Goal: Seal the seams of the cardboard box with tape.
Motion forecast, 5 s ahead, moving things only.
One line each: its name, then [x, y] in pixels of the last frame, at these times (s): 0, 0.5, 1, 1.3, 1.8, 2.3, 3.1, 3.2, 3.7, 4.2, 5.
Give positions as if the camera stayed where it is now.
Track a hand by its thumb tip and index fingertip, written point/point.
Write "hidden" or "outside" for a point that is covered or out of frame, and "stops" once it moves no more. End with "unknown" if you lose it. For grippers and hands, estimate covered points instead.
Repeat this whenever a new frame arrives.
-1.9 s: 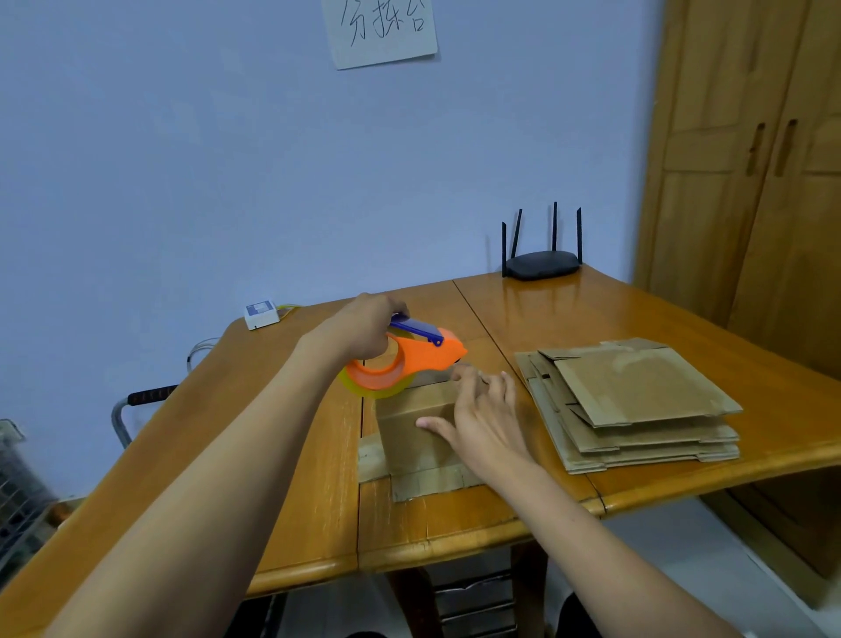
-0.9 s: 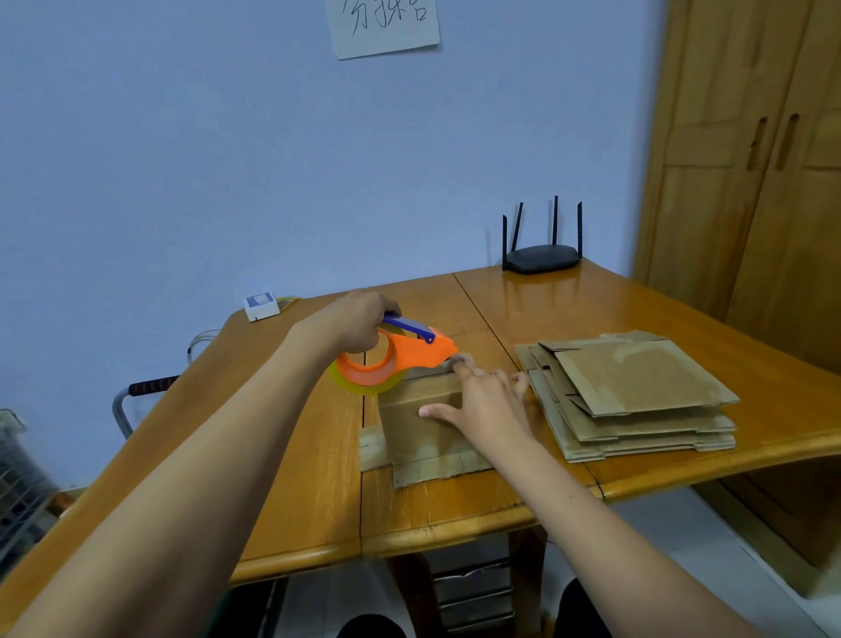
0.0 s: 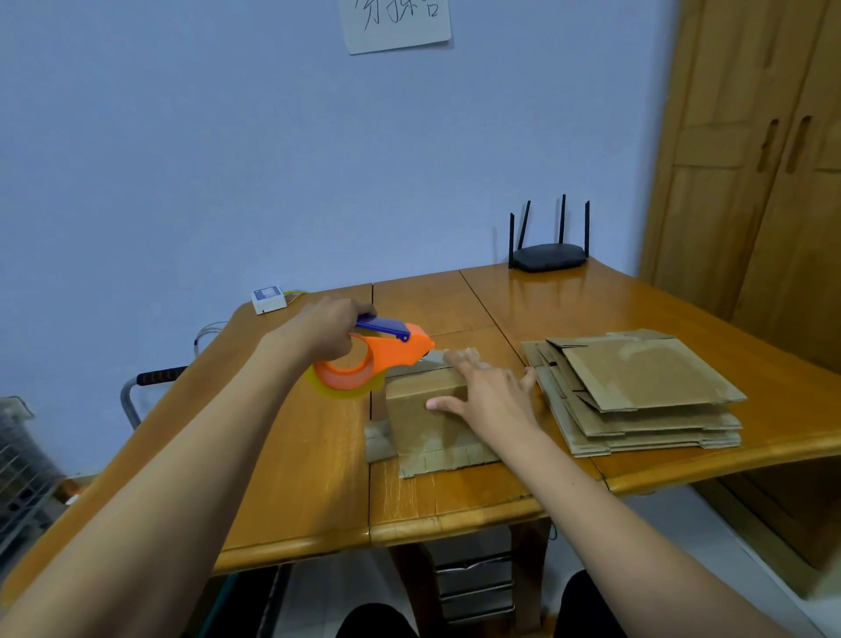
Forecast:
orange tape dispenser with tape roll: [368, 355] [370, 373] [369, 371] [366, 371] [369, 373] [362, 371] [314, 394] [318, 398] [320, 403] [316, 402] [300, 412]
left hand: [339, 330]/[376, 314] [341, 346]/[376, 326] [338, 345]/[376, 326] [338, 347]/[375, 327] [354, 354]/[372, 340] [346, 352]/[371, 340] [296, 375]/[319, 366] [299, 381]/[320, 370] [306, 382]/[329, 368] [301, 385]/[325, 371] [274, 402]/[304, 385]
right hand: [424, 399]/[448, 349] [421, 396]/[444, 356] [416, 399]/[434, 349] [402, 409]/[429, 347] [405, 410]/[428, 350] [405, 410]/[429, 348] [404, 412]/[419, 345] [401, 413]/[402, 349] [384, 422]/[391, 362] [387, 425]/[383, 354] [388, 424]/[384, 355]

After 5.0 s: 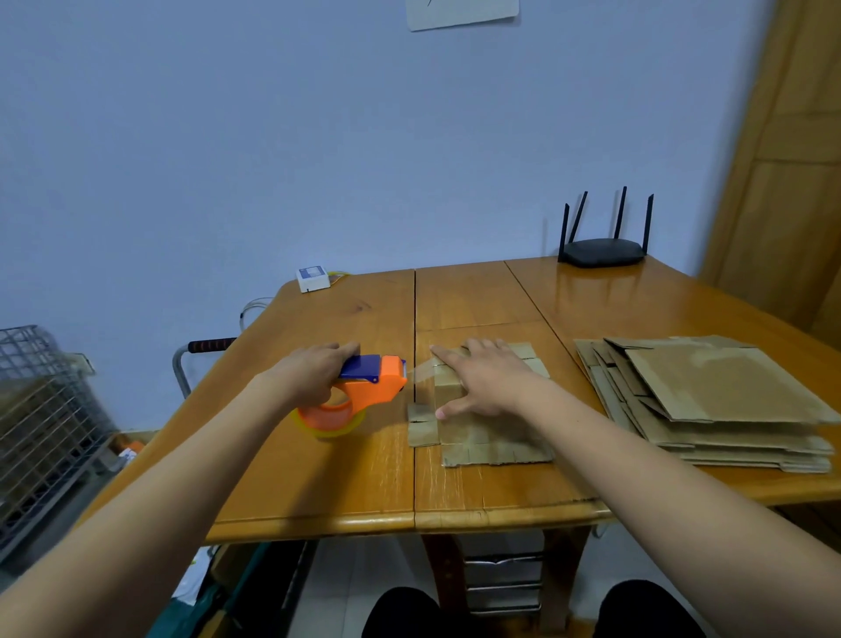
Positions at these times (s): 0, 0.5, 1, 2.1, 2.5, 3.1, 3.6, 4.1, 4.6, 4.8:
orange tape dispenser with tape roll: [351, 392] [373, 403] [390, 380] [348, 392] [340, 409] [328, 414] stops
small cardboard box: [484, 409] [485, 408] [484, 408] [486, 408] [485, 409] [487, 410] [490, 413] [490, 403] [472, 371] [469, 365]
left hand: [324, 380]/[353, 365] [365, 380]/[389, 359] [399, 351]/[416, 333] [334, 361]/[345, 367] [316, 398]/[312, 395] [396, 347]/[377, 332] [437, 352]/[452, 358] [464, 357]/[431, 349] [433, 319]/[421, 335] [447, 330]/[424, 337]
right hand: [436, 412]/[434, 342] [435, 412]/[434, 342] [433, 412]/[433, 341] [435, 415]/[433, 342] [436, 415]/[432, 342] [438, 416]/[432, 340] [440, 418]/[436, 338] [456, 382]/[485, 297] [466, 362]/[498, 344] [470, 338]/[499, 336]

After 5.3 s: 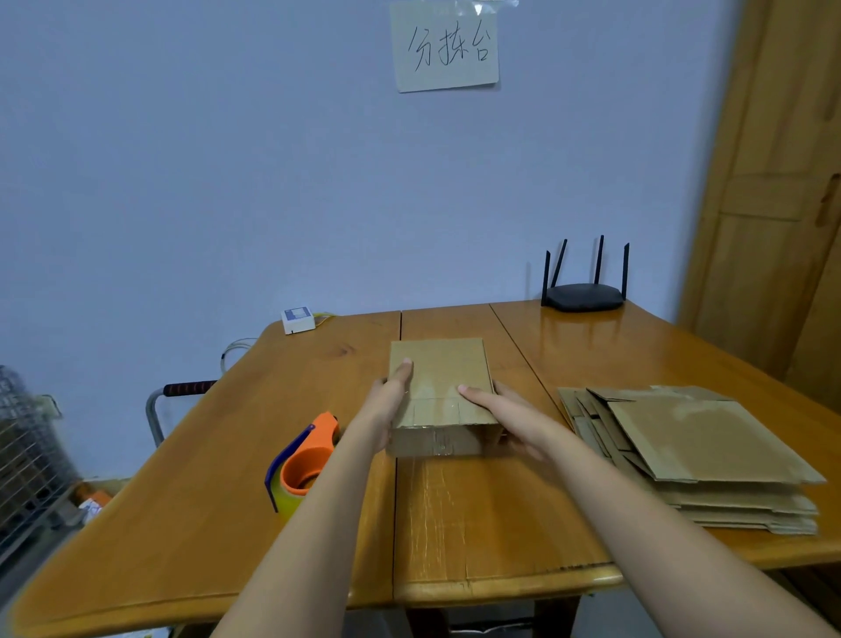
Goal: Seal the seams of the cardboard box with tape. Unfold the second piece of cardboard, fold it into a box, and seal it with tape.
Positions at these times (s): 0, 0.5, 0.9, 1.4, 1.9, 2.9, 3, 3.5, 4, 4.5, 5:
small cardboard box: [440, 397] [439, 406] [432, 400] [385, 376] [361, 373] stops
foldable brown cardboard box: [707, 438] [707, 438] [707, 438] [707, 438] [707, 438] [673, 437] [669, 438] [657, 389] [526, 374] [485, 423] [478, 428]
left hand: [413, 356]/[396, 381] [415, 385]/[394, 376] [411, 375]/[409, 365] [383, 364]/[374, 353] [397, 347]/[387, 339] [637, 411]/[607, 396] [630, 419]/[603, 404] [618, 357]/[599, 361] [538, 380]/[477, 306] [481, 442]/[439, 382] [474, 452]/[437, 391]
right hand: [456, 380]/[482, 374] [456, 380]/[472, 377] [451, 378]/[472, 379] [404, 370]/[414, 359] [413, 344]/[438, 332] [718, 407]/[727, 411] [717, 415]/[723, 421] [724, 341]/[711, 338] [534, 325]/[517, 319] [515, 317]/[518, 308] [511, 356]/[503, 374]

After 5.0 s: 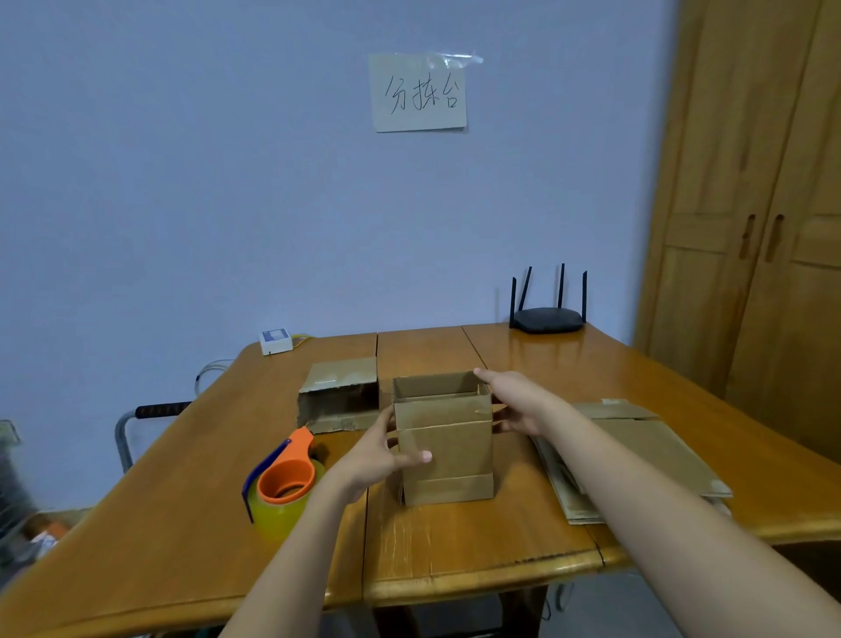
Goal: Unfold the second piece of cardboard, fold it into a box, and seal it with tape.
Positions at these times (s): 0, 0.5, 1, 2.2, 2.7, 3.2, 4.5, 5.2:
foldable brown cardboard box: [444, 438] [446, 438] [443, 437] [450, 424] [455, 412] [450, 413] [438, 402] [437, 436]
left hand: [438, 457]/[406, 405] [442, 423]/[402, 385] [440, 456]/[397, 389] [419, 404]/[396, 393] [424, 392]/[403, 381] [443, 400]/[402, 373] [431, 406]/[417, 372] [435, 431]/[390, 371]
right hand: [472, 370]/[466, 388] [478, 368]/[472, 386] [490, 358]/[466, 381] [465, 404]/[470, 401] [454, 405]/[454, 394] [447, 404]/[451, 389] [504, 329]/[482, 343] [450, 439]/[472, 373]

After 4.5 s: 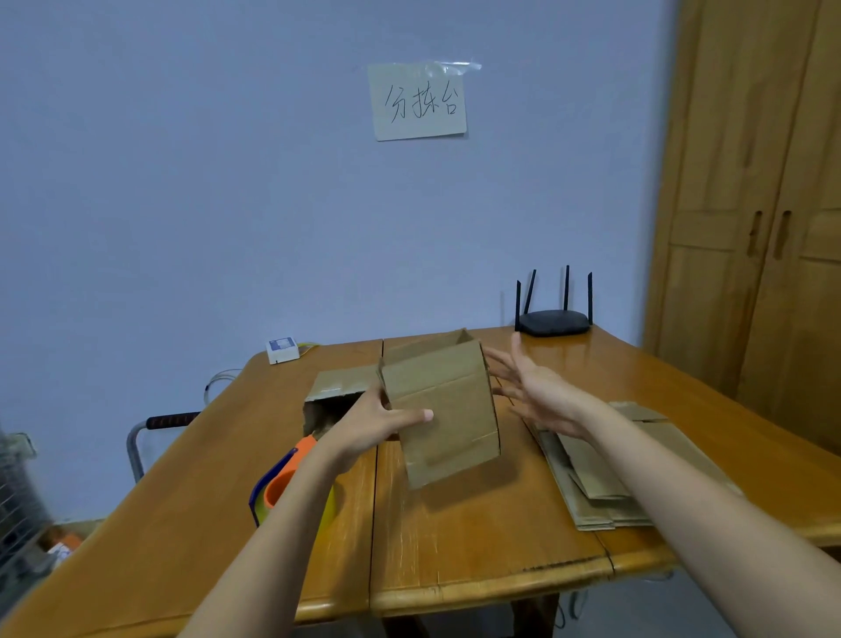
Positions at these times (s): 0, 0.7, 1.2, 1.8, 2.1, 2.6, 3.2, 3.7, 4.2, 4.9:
orange tape dispenser with tape roll: [281, 489] [281, 489] [281, 489] [281, 489] [281, 489] [281, 489] [281, 489] [281, 489] [299, 500] [296, 486]
foldable brown cardboard box: [442, 409] [441, 443] [440, 448] [440, 450] [442, 458] stops
left hand: [435, 413]/[421, 380] [439, 438]/[393, 379] [425, 413]/[419, 397] [430, 415]/[399, 385] [411, 407]/[409, 423] [409, 412]/[408, 395] [421, 405]/[416, 390] [405, 386]/[412, 384] [304, 448]/[296, 428] [282, 485]/[278, 476]
right hand: [506, 335]/[486, 349] [455, 447]/[475, 379] [453, 444]/[455, 397] [466, 407]/[468, 377] [468, 405]/[483, 424] [417, 413]/[431, 397] [425, 411]/[431, 390] [418, 388]/[428, 410] [361, 387]/[362, 385] [336, 412]/[324, 406]

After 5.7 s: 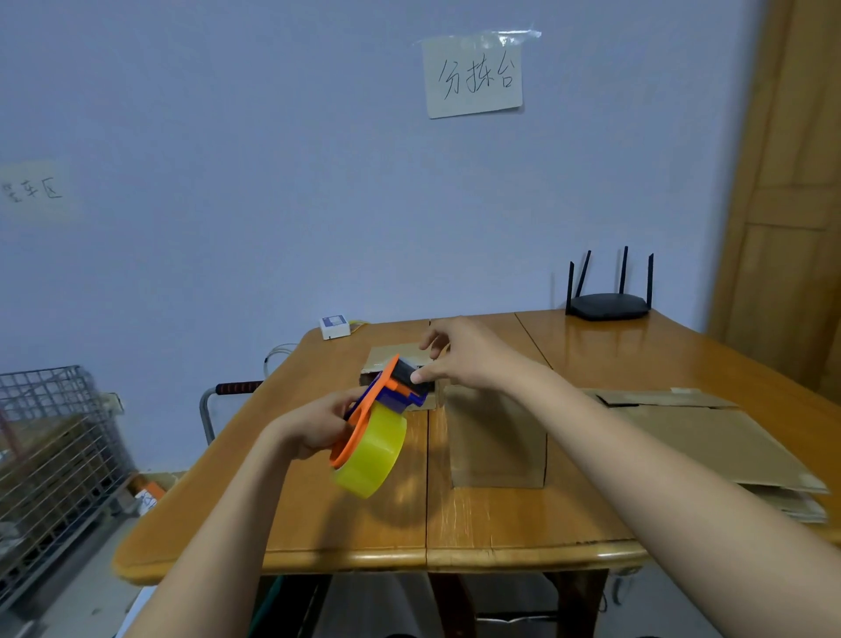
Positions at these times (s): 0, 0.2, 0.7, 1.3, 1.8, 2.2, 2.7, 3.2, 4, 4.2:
orange tape dispenser with tape roll: [376, 429] [379, 429] [389, 430] [392, 428] [390, 453] [390, 438] [357, 459] [327, 435] [344, 369] [355, 348]
left hand: [365, 433]/[391, 405] [371, 432]/[398, 407] [375, 437]/[398, 417] [381, 435]/[405, 414] [377, 459]/[392, 438] [379, 444]/[393, 432] [346, 465]/[361, 449] [315, 441]/[322, 433] [319, 361]/[342, 346] [329, 336]/[350, 321]
right hand: [411, 377]/[422, 351] [417, 378]/[426, 365] [426, 371]/[435, 361] [424, 374]/[429, 369] [423, 391]/[425, 388] [433, 375]/[437, 374] [463, 331]/[468, 332] [484, 338]/[484, 339] [503, 342]/[506, 344] [512, 336]/[519, 336]

